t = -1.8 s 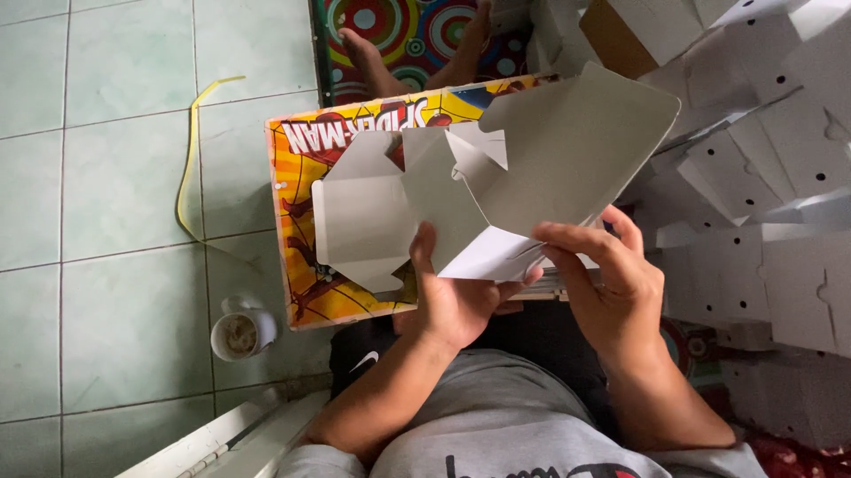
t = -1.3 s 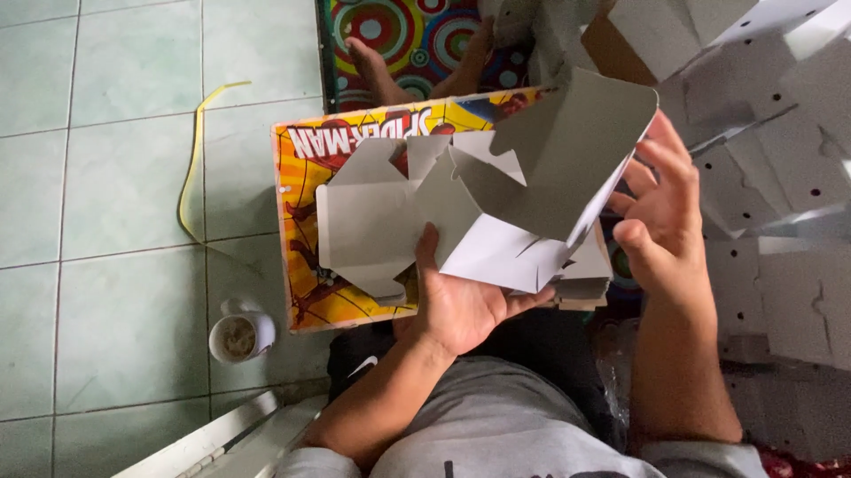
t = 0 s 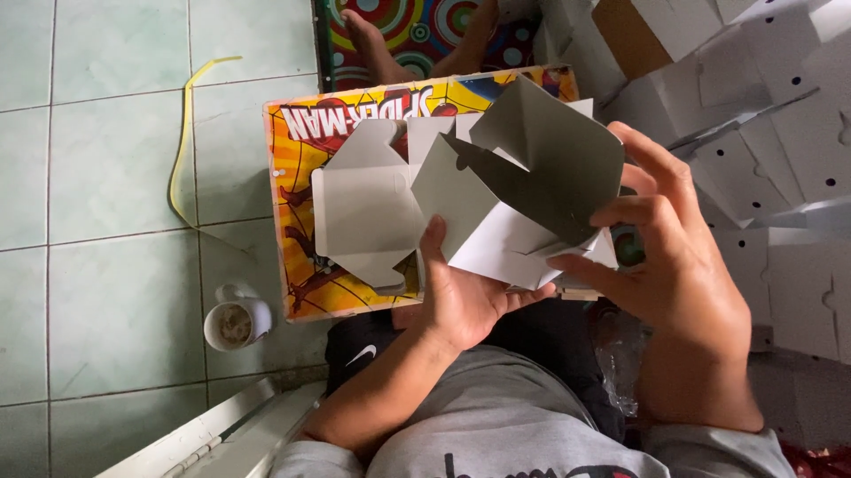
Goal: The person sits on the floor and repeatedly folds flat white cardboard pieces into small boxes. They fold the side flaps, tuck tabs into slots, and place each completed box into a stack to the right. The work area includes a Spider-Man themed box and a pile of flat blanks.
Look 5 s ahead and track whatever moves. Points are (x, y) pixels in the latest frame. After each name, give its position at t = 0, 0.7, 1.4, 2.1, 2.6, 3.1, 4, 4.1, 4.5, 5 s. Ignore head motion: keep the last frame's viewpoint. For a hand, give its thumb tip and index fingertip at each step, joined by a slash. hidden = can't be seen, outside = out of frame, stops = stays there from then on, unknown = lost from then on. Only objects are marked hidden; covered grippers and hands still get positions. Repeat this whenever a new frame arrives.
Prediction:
white cardboard box: (512, 193) (509, 187) (520, 187) (490, 201) (515, 214) (523, 221) (527, 235) (527, 235) (527, 235) (519, 242)
left hand: (440, 214)/(516, 209) (444, 217)/(512, 208) (449, 216)/(511, 206) (455, 225)/(518, 215) (528, 284)/(452, 208) (524, 296)/(453, 217) (529, 298)/(474, 231) (529, 298)/(475, 233) (533, 295)/(486, 247) (522, 340)/(441, 203)
right hand: (562, 256)/(600, 214) (557, 249)/(586, 207) (559, 224)/(609, 214) (539, 255)/(560, 215) (616, 218)/(620, 169) (586, 219)/(548, 201) (599, 231)/(562, 228) (589, 250)/(562, 235) (572, 245)/(587, 188) (613, 335)/(586, 212)

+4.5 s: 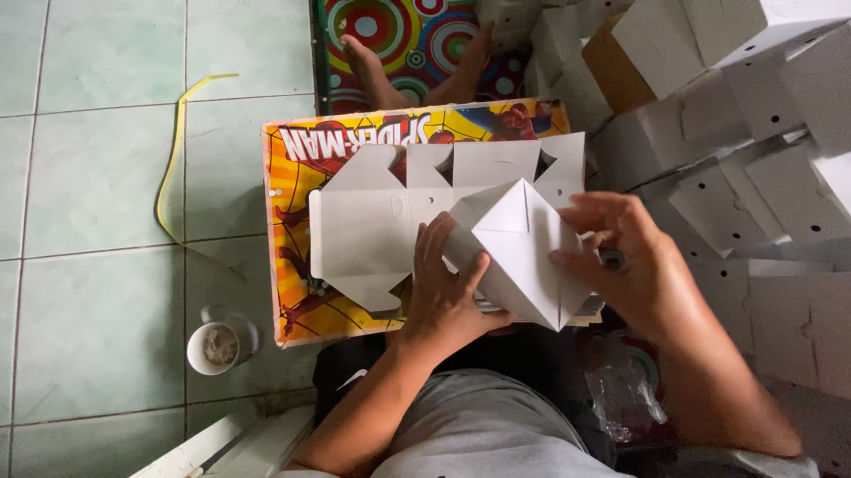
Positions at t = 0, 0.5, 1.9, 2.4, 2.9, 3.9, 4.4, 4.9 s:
white cardboard box: (519, 250) (511, 256) (526, 249) (525, 252) (514, 240) outside hidden hidden
white cardboard box blank: (425, 219) (425, 219) (425, 219) (425, 219) (425, 219) (425, 219) (476, 234) (478, 227)
left hand: (522, 308)/(481, 259) (514, 350)/(437, 217) (519, 324)/(466, 218) (523, 332)/(462, 224) (525, 318)/(444, 210) (502, 302)/(498, 279) (477, 270)/(479, 271) (465, 264)/(466, 263)
right hand: (561, 259)/(574, 206) (601, 344)/(576, 227) (534, 299)/(579, 195) (523, 309)/(580, 191) (534, 327)/(552, 218) (797, 174)/outside (633, 249)/(640, 217) (595, 272)/(586, 266)

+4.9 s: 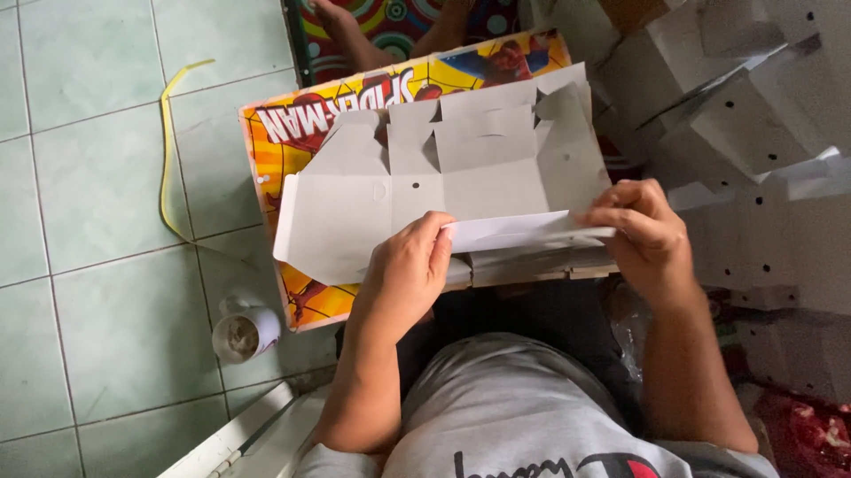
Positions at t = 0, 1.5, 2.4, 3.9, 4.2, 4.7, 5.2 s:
white cardboard box blank: (445, 193) (473, 179) (477, 176) (486, 204) (413, 252) (409, 273) (398, 281)
left hand: (447, 233)/(449, 232) (454, 243)/(445, 209) (491, 239)/(494, 231) (408, 252)/(378, 188) (404, 249)/(376, 215) (434, 244)/(411, 216) (451, 253)/(438, 218)
right hand: (594, 222)/(583, 218) (582, 223)/(602, 208) (532, 240)/(538, 232) (564, 205)/(559, 190) (603, 219)/(600, 221) (515, 248)/(536, 184) (489, 256)/(493, 209)

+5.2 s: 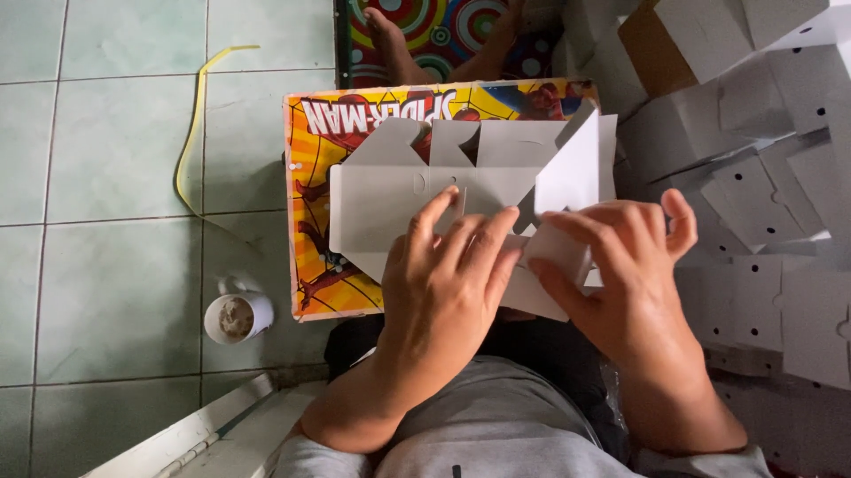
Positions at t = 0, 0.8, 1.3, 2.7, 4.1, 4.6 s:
white cardboard box blank: (525, 239) (524, 239) (522, 250) (524, 266) (522, 276) (526, 278)
left hand: (512, 246)/(512, 210) (402, 331)/(352, 176) (498, 270)/(489, 236) (499, 279)/(482, 272) (498, 304)/(476, 293) (519, 290)/(496, 292)
right hand: (536, 260)/(552, 215) (515, 303)/(549, 232) (547, 313)/(547, 244) (536, 287)/(530, 262) (526, 294)/(521, 291) (530, 299)/(521, 279)

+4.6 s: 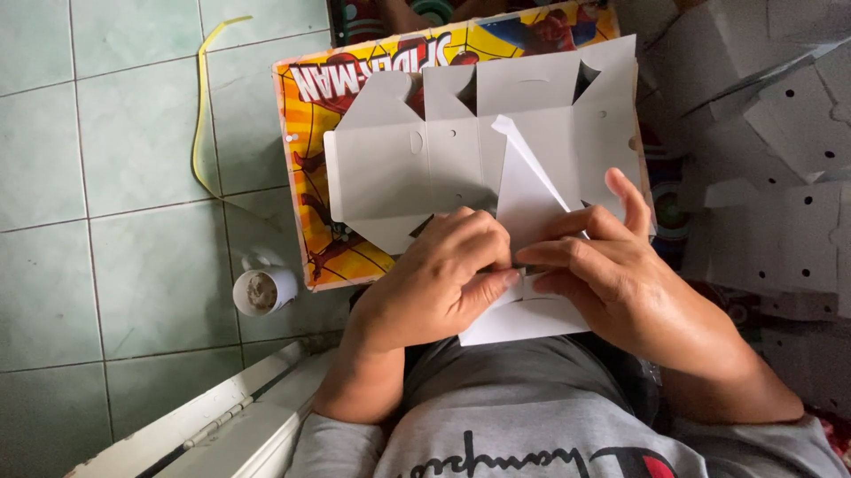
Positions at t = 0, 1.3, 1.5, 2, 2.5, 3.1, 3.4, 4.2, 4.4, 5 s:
white cardboard box blank: (529, 255) (554, 199) (565, 151) (545, 137) (550, 148) (546, 108) (556, 111) (518, 166) (563, 157) (611, 178)
left hand: (517, 272)/(494, 274) (472, 237)/(448, 191) (409, 206)/(485, 170) (421, 204)/(487, 158) (462, 250)/(472, 259) (461, 184)/(505, 143) (467, 178)/(503, 147) (496, 206)/(505, 151) (586, 264)/(473, 132) (600, 278)/(526, 183)
right hand: (537, 276)/(525, 255) (591, 232)/(591, 235) (614, 227)/(631, 216) (563, 240)/(573, 240) outside/(739, 21) (622, 188)/(710, 125) (595, 188)/(628, 142) (629, 302)/(715, 159) (727, 194)/(775, 81) (773, 131)/(672, 147)

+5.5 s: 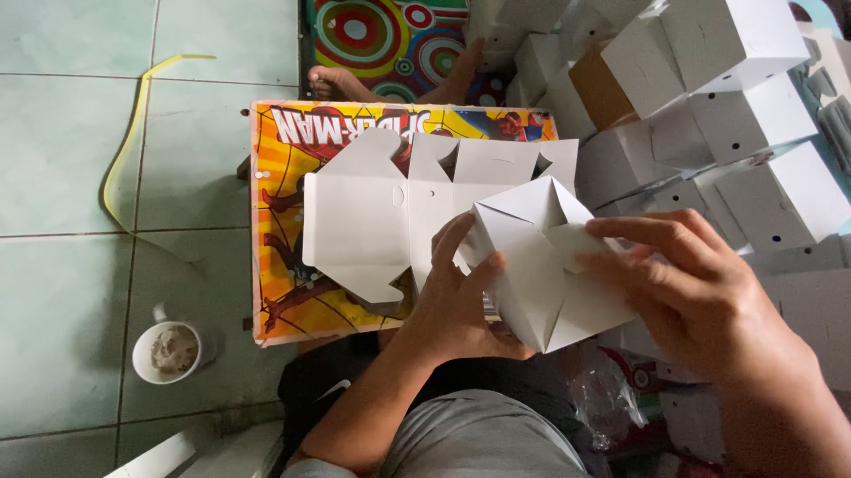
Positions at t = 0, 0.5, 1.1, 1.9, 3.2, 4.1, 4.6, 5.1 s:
white cardboard box blank: (552, 263) (545, 261) (501, 233) (513, 245) (529, 228) (512, 223) outside hidden
left hand: (538, 347)/(502, 258) (530, 347)/(493, 251) (503, 290)/(437, 210) (526, 321)/(469, 215) (526, 326)/(464, 232) (476, 268)/(451, 200) (509, 293)/(501, 236) (493, 298)/(482, 281)
right hand: (627, 279)/(584, 271) (659, 369)/(606, 231) (542, 287)/(554, 192) (532, 302)/(559, 208) (530, 292)/(578, 216) (513, 312)/(513, 281) (794, 174)/outside (709, 214)/(770, 166)

